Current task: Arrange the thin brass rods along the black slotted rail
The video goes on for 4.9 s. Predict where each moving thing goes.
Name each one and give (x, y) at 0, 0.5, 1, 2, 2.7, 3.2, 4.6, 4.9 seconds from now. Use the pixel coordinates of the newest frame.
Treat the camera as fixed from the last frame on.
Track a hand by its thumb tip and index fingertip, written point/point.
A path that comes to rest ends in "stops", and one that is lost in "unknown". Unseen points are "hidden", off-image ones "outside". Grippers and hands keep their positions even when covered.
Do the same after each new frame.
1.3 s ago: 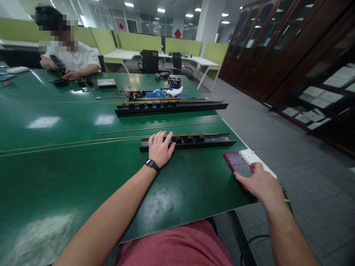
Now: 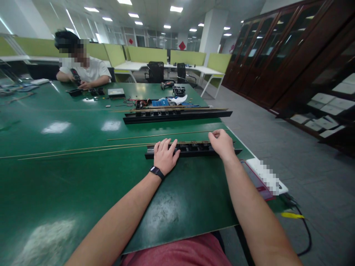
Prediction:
right hand: (211, 134)/(214, 135) (218, 137)/(219, 137) (214, 140)/(217, 140) unknown

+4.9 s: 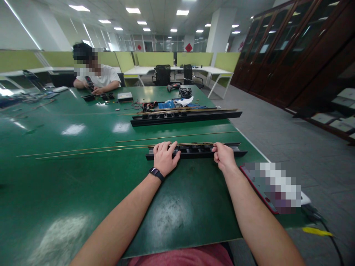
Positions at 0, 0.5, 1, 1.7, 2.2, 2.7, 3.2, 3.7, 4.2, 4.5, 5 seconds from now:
left hand: (179, 152)/(178, 143) (179, 152)/(177, 142) (179, 152)/(176, 142) (179, 152)/(176, 142) (181, 152)/(177, 142) (188, 150)/(186, 142) (183, 150)/(182, 144) (182, 151)/(181, 143) (182, 153)/(180, 143) (183, 155)/(181, 146) (182, 156)/(180, 149)

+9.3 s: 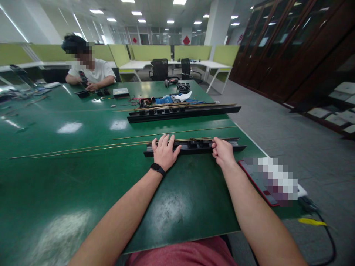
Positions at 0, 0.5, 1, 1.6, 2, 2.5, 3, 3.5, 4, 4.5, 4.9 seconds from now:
long thin brass rod: (135, 144) (136, 144) (138, 144) (140, 144) (140, 144) (141, 144) (141, 144) (143, 144) (144, 144) stops

